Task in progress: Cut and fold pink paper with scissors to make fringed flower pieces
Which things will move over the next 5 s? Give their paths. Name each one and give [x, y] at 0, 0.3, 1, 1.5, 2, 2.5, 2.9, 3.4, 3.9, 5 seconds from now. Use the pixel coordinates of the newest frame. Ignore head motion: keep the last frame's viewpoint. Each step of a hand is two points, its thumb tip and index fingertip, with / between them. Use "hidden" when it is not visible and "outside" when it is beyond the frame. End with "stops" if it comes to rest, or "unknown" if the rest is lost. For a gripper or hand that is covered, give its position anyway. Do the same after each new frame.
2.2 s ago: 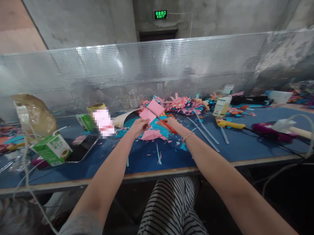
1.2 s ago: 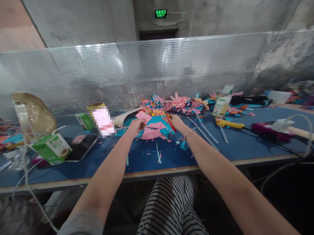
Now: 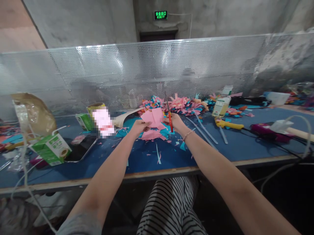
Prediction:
red and yellow scissors: [170, 117] [170, 117] [168, 119] [165, 119] [165, 119] [166, 117] [165, 119] [163, 125] stops
pink paper sheet: [147, 118] [149, 124] [155, 121] [154, 121] [151, 119] [155, 119] [144, 114] [147, 114] stops
left hand: [153, 123]/[149, 125] [152, 128]/[148, 130] [152, 121]/[150, 122] [149, 120]/[147, 121] [147, 118]/[145, 119] [153, 121]/[151, 122] [141, 115]/[142, 114] [141, 117]/[144, 112] [143, 117]/[145, 113] [142, 122]/[146, 113]
right hand: [160, 118]/[167, 117] [161, 117]/[167, 117] [159, 121]/[166, 119] [157, 121]/[163, 121] [157, 123]/[161, 119] [158, 120]/[163, 117] [161, 121]/[167, 120] [158, 128]/[163, 127] [158, 128]/[163, 128] [159, 128]/[166, 129]

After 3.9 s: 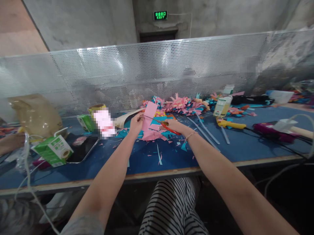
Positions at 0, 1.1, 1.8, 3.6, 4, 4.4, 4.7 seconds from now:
pink paper sheet: [149, 116] [148, 117] [147, 122] [148, 125] [150, 126] stops
left hand: [144, 118]/[145, 113] [143, 122]/[147, 114] [147, 120]/[146, 118] [152, 124]/[148, 126] [152, 124]/[150, 127] [152, 123]/[151, 124] unknown
right hand: [159, 129]/[164, 128] [160, 129]/[167, 129] [165, 130]/[172, 131] [161, 123]/[168, 132] [164, 121]/[169, 133] [161, 122]/[167, 131] [162, 118]/[167, 123]

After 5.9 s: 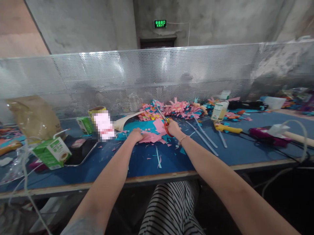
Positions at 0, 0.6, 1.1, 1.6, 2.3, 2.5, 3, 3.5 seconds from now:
red and yellow scissors: [165, 121] [166, 122] [164, 122] [163, 128] [164, 128] [166, 128] [165, 129] [165, 131]
pink paper sheet: [150, 136] [155, 122] [146, 118] [143, 118] [145, 118] [145, 117] [147, 121] [145, 125]
left hand: [147, 135]/[143, 135] [154, 128]/[151, 124] [144, 121]/[144, 116] [139, 117]/[139, 116] [145, 121]/[144, 118] [145, 120]/[143, 117] [146, 121]/[145, 118] [149, 123]/[146, 119]
right hand: [164, 126]/[165, 124] [158, 123]/[164, 122] [159, 125]/[165, 124] [158, 132]/[165, 131] [161, 129]/[166, 134] [162, 128]/[165, 135] [162, 130]/[164, 136] [162, 129]/[165, 138]

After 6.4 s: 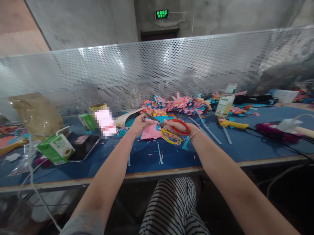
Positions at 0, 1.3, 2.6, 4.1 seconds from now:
red and yellow scissors: [168, 128] [167, 125] [167, 123] [169, 119]
pink paper sheet: [150, 123] [147, 119] [145, 118] [148, 130]
left hand: [154, 123]/[152, 117] [153, 123]/[151, 121] [148, 121]/[145, 121] [151, 127]/[149, 126]
right hand: [165, 120]/[170, 134] [162, 122]/[169, 130] [163, 122]/[170, 128] [167, 124]/[169, 122]

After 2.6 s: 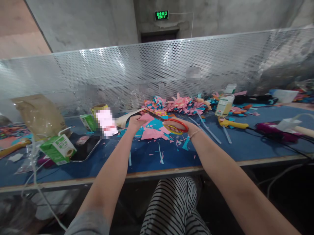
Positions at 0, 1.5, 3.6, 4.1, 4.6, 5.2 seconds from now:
red and yellow scissors: [168, 123] [170, 119] [169, 117] [163, 117] [175, 120] [185, 126]
pink paper sheet: [146, 119] [149, 130] [151, 128] [154, 123] [149, 125] [154, 120]
left hand: [149, 121]/[146, 121] [151, 127]/[150, 126] [151, 128]/[152, 124] [155, 124]/[151, 120] [149, 123]/[145, 121] [155, 121]/[151, 118]
right hand: [163, 122]/[170, 128] [167, 124]/[170, 122] [168, 125]/[170, 120] [158, 123]/[162, 119] [174, 122]/[176, 119] [159, 118]/[158, 118]

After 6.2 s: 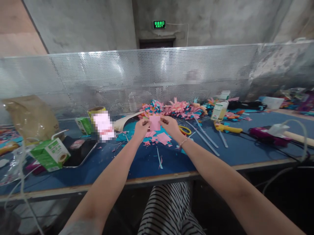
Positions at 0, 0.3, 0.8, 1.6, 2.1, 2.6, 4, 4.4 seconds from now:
left hand: [152, 123]/[151, 122] [151, 121]/[151, 121] [152, 120]/[152, 120] [155, 124]/[155, 120] [155, 123]/[157, 119] [156, 122]/[156, 119] [155, 123]/[156, 121] [153, 123]/[154, 121]
right hand: [160, 122]/[158, 119] [157, 123]/[153, 119] [156, 124]/[150, 121] [158, 121]/[155, 119] [158, 120]/[159, 120] [159, 119]/[159, 119] [156, 123]/[160, 126] [154, 128]/[158, 126]

